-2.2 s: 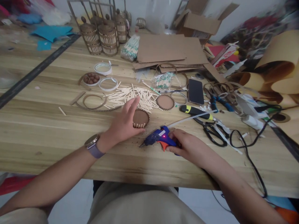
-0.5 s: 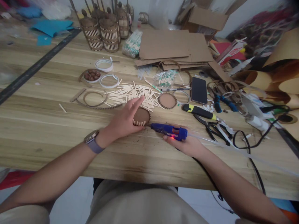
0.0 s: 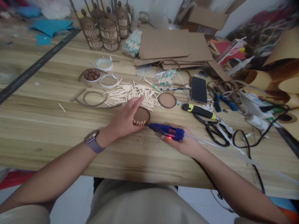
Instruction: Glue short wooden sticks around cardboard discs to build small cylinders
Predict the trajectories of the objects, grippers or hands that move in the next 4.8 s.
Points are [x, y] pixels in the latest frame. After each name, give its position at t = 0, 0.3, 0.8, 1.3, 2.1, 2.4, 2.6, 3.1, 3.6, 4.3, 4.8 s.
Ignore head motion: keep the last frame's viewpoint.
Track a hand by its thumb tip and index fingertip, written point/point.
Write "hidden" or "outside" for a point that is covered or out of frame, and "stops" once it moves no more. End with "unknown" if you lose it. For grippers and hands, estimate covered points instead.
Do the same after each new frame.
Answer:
blue hot glue gun: [169, 131] [169, 131] [169, 132] [169, 133] [170, 134] [164, 135] stops
short wooden stick: hidden hidden hidden hidden hidden hidden hidden hidden [156, 114] [152, 117] [148, 123]
right hand: [161, 135]/[163, 138] [161, 136]/[164, 138] [160, 136]/[162, 137] [160, 137]/[161, 138] [170, 137]/[169, 143] [167, 132]/[177, 140] [164, 114]/[166, 118] [153, 109]/[153, 110] [166, 112]/[162, 114] [154, 118]/[152, 118] [149, 124]/[147, 124]

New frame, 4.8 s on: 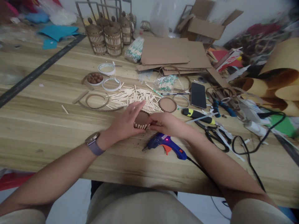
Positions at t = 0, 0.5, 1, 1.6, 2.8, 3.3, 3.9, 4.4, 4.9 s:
blue hot glue gun: [164, 139] [164, 139] [164, 139] [165, 139] [182, 132] [172, 134] [170, 135] stops
right hand: [149, 127]/[147, 128] [148, 125]/[147, 128] [147, 125]/[148, 128] [166, 135]/[174, 137] [172, 142]/[176, 143] [163, 139]/[162, 138] [161, 139]/[159, 136] stops

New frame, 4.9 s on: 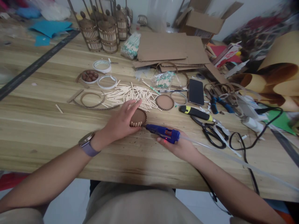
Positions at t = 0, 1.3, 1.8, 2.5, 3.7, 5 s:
blue hot glue gun: [165, 133] [165, 133] [166, 132] [160, 137] stops
short wooden stick: hidden hidden hidden hidden [151, 114] [143, 124]
right hand: [156, 137]/[156, 134] [156, 137]/[156, 134] [157, 134]/[158, 133] [160, 137]/[175, 147] [155, 115]/[151, 114] [145, 123]/[146, 125]

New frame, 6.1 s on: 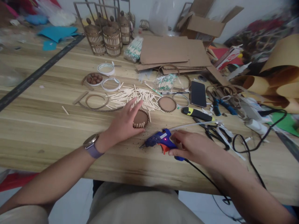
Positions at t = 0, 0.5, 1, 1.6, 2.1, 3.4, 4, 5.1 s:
blue hot glue gun: [163, 138] [171, 133] [181, 121] [174, 129] [171, 131] [168, 131] [168, 132] [164, 138]
right hand: [166, 149]/[174, 146] [179, 144]/[180, 142] [172, 133]/[176, 132] [164, 135]/[162, 135] [161, 136]/[158, 135] [159, 135]/[157, 133] [159, 135]/[158, 133] [164, 119]/[158, 118]

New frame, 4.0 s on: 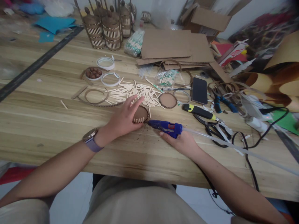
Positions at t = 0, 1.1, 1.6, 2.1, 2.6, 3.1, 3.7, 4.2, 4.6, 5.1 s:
blue hot glue gun: [169, 128] [164, 134] stops
short wooden stick: [150, 113] [150, 113] [152, 117] [156, 113] [151, 116] [146, 121] [146, 121] [145, 120] [143, 121] hidden
right hand: [159, 131]/[158, 129] [165, 115]/[158, 114] [156, 115]/[151, 112] [161, 113]/[158, 114] [151, 117]/[149, 119] [147, 120]/[147, 121] [147, 120]/[147, 122] [147, 119]/[147, 122] [148, 120]/[149, 116] [166, 142]/[177, 139]

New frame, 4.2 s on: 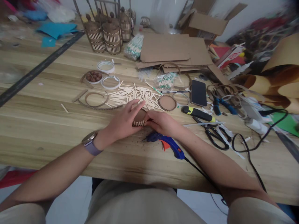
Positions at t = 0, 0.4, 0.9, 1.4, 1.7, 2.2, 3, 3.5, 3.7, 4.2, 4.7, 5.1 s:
blue hot glue gun: [164, 138] [164, 138] [164, 135] [165, 135] [175, 129] [174, 131] [169, 132] [168, 132] [168, 132] [167, 132] [168, 133] [173, 130]
right hand: [146, 122]/[147, 125] [147, 122]/[148, 118] [166, 145]/[176, 142] [172, 146]/[178, 144] [177, 143]/[184, 141] [167, 140]/[166, 138] [161, 137]/[159, 135] [160, 137]/[158, 135] [160, 137]/[158, 135] [160, 137]/[157, 134] [159, 137]/[158, 134] [170, 136]/[168, 142]

